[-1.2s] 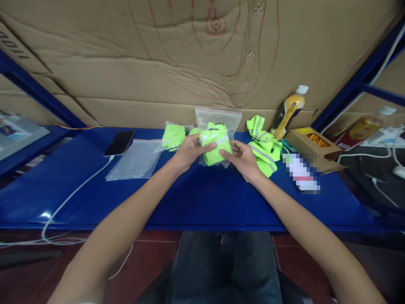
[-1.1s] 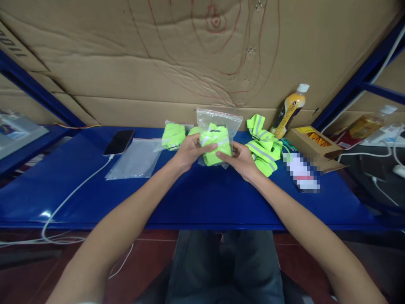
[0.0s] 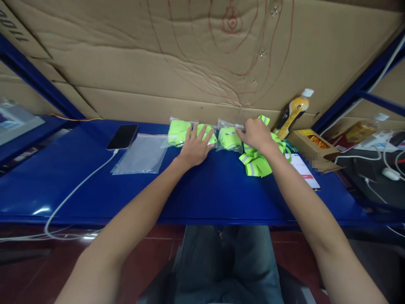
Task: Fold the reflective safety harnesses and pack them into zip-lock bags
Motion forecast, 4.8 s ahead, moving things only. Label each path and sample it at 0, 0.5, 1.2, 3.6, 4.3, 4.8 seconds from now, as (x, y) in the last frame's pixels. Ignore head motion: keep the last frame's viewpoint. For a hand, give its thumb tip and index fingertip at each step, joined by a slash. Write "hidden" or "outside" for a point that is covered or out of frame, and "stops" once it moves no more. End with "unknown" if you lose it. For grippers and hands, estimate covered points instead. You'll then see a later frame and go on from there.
neon reflective harness with black buckle: (258, 159) (256, 148) (242, 108) (252, 127) (254, 133) (252, 135)
left hand: (214, 145)/(213, 131) (213, 144)/(211, 131) (246, 108)/(241, 95) unknown
right hand: (236, 133)/(244, 131) (263, 133)/(260, 130) (263, 93)/(256, 90) (246, 110)/(249, 106) (244, 101)/(249, 106) (240, 126)/(236, 100)

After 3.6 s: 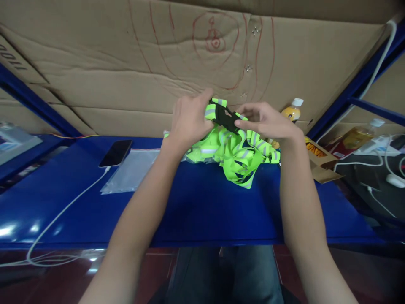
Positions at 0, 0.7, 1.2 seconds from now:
right hand: (230, 127)/(235, 121) (230, 117)/(237, 121) (227, 141)/(223, 115)

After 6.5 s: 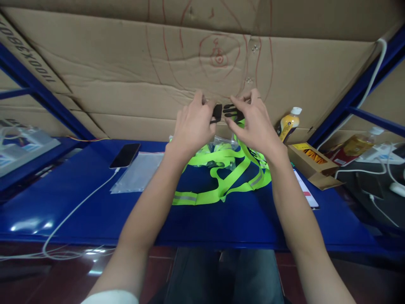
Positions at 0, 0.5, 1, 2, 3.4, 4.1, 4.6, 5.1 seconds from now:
neon reflective harness with black buckle: (228, 169) (227, 170) (227, 167) (227, 159) (227, 155) (218, 156) (214, 156) (214, 149)
left hand: (222, 118)/(224, 106) (225, 121)/(226, 104) (225, 124)/(226, 87) (223, 116)/(224, 105) (228, 120)/(227, 112) unknown
right hand: (222, 120)/(221, 108) (217, 131)/(213, 102) (223, 127)/(227, 120) unknown

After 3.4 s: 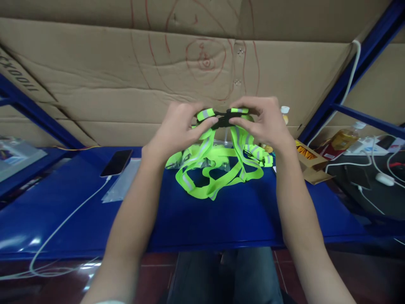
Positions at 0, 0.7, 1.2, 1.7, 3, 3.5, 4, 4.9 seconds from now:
neon reflective harness with black buckle: (218, 156) (210, 157) (205, 158) (205, 150) (215, 143) (207, 132) (202, 127) (205, 140)
right hand: (227, 120)/(228, 114) (222, 123)/(212, 124) (216, 144)/(222, 138) (214, 125)/(204, 116) (217, 143)/(225, 139) (220, 121)/(208, 112) (207, 140)/(200, 123) (209, 133)/(199, 129)

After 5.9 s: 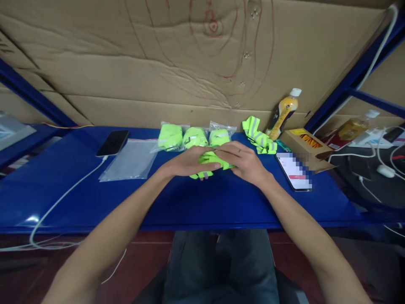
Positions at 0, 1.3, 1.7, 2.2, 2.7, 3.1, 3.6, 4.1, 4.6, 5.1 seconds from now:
neon reflective harness with black buckle: (210, 161) (213, 156) (209, 154) (211, 152) (216, 153) (213, 155) (219, 152) (216, 151) (210, 152) (216, 153)
left hand: (223, 167)/(222, 158) (216, 159)/(213, 153) (212, 139)/(208, 143) (212, 140)/(205, 138) (205, 134)/(211, 140) (203, 134)/(216, 143) unknown
right hand: (231, 161)/(214, 156) (219, 162)/(218, 158) (223, 157)/(212, 148) (219, 145)/(219, 142) (218, 149)/(223, 144) (217, 149)/(216, 148) (223, 142)/(220, 143) (217, 146)/(225, 142) (204, 162)/(206, 137) (230, 139)/(218, 143)

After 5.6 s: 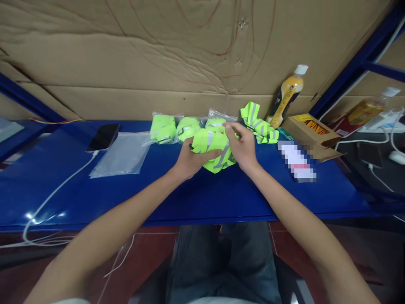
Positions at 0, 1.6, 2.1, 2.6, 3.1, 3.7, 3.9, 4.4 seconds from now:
neon reflective harness with black buckle: (214, 149) (195, 136) (201, 141) (210, 146) (218, 160) (210, 152) (209, 153) (215, 154)
left hand: (224, 153)/(216, 140) (198, 119)/(192, 121) (204, 130)/(202, 137) (205, 136)/(209, 128) (231, 183)/(231, 147) (219, 159)/(213, 140) (219, 156)/(211, 141) (220, 156)/(218, 136)

